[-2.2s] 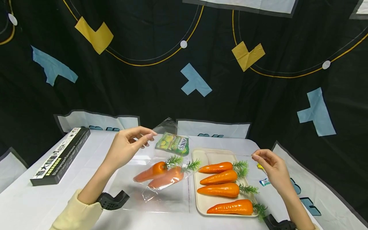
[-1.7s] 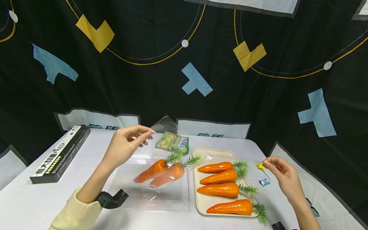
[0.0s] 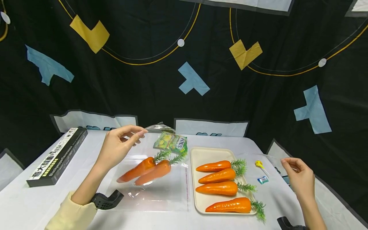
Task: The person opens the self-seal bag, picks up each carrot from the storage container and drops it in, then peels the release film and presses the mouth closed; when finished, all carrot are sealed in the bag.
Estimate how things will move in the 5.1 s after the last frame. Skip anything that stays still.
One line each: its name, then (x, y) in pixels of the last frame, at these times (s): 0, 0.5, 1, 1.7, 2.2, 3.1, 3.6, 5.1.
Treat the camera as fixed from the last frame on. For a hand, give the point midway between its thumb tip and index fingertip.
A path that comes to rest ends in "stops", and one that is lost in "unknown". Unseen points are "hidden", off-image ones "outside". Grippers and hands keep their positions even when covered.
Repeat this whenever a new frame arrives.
clear self-seal bag with two carrots: (149, 163) (150, 163) (150, 163) (149, 163) (149, 163) (161, 158) (170, 157) (172, 160)
thin release film strip: (265, 155) (269, 153) (267, 168) (260, 182) (258, 186) stops
left hand: (141, 133) (142, 134) (142, 134) (142, 134) (142, 134) (152, 127) (161, 125) (145, 138)
right hand: (278, 160) (282, 158) (276, 169) (265, 186) (264, 186) (233, 160) (204, 161) (198, 141)

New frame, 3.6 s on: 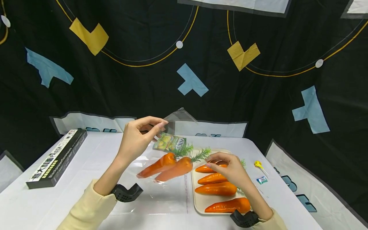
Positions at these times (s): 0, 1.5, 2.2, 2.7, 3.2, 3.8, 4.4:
clear self-seal bag with two carrots: (169, 157) (171, 160) stops
left hand: (161, 126) (144, 139) (143, 135) (142, 140) (139, 140) (141, 139) (143, 143)
right hand: (203, 162) (197, 141) (197, 143) (198, 144) (199, 146) (197, 144) (197, 147)

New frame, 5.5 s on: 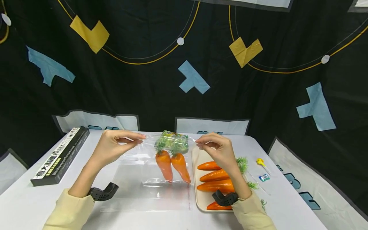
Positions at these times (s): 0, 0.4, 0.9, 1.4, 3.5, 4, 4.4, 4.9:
clear self-seal bag with two carrots: (168, 160) (150, 154) (109, 146) (88, 152) (93, 160) (94, 162) stops
left hand: (137, 141) (116, 131) (73, 116) (65, 118) (82, 125) (83, 126) (80, 127) (96, 122)
right hand: (194, 144) (175, 135) (137, 127) (119, 130) (121, 150) (119, 154) (124, 154) (139, 153)

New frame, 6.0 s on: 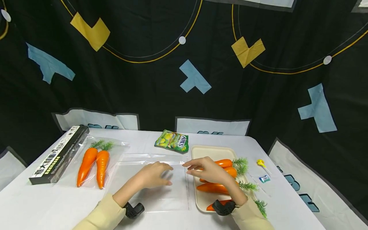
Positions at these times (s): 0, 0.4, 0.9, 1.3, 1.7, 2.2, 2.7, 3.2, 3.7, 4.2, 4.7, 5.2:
clear self-seal bag: (149, 185) (149, 186) (150, 186) (150, 189) (150, 187) (152, 181) (152, 178) stops
left hand: (168, 175) (166, 182) (168, 187) (170, 185) (169, 185) (172, 174) (173, 170) (172, 166) (173, 166) (172, 165) (170, 161) (170, 160)
right hand: (181, 169) (183, 172) (184, 174) (184, 176) (184, 178) (184, 173) (186, 173) (186, 173) (185, 168) (186, 170) (185, 171) (186, 164)

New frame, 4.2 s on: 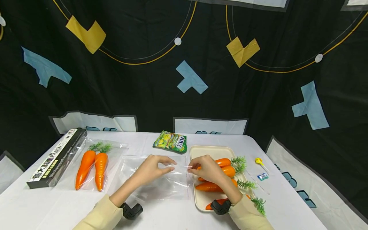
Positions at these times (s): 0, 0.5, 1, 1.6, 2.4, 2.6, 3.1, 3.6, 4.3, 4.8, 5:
orange toy carrot: (220, 163) (220, 163) (220, 163) (220, 163) (220, 163) (220, 163) (214, 164) (213, 161) (215, 150) (218, 144) (219, 141)
orange toy carrot: (228, 172) (228, 172) (228, 172) (228, 172) (228, 172) (228, 172) (228, 172) (228, 172) (219, 174) stops
left hand: (171, 165) (169, 161) (168, 160) (167, 158) (168, 161) stops
right hand: (185, 170) (184, 171) (185, 164) (189, 163) (212, 155) (216, 156) (219, 161) (217, 158) (221, 149) (225, 144) (227, 142)

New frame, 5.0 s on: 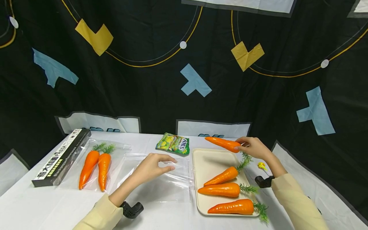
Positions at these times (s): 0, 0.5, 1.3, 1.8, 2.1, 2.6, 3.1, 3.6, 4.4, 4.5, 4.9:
orange toy carrot: (225, 144) (227, 142) (231, 130) (228, 138) (224, 143) (218, 155) (208, 168) (192, 174) (177, 181) (176, 182) (177, 185)
right hand: (230, 145) (234, 143) (238, 136) (235, 141) (233, 147) (226, 157) (216, 167) (201, 173) (184, 179) stops

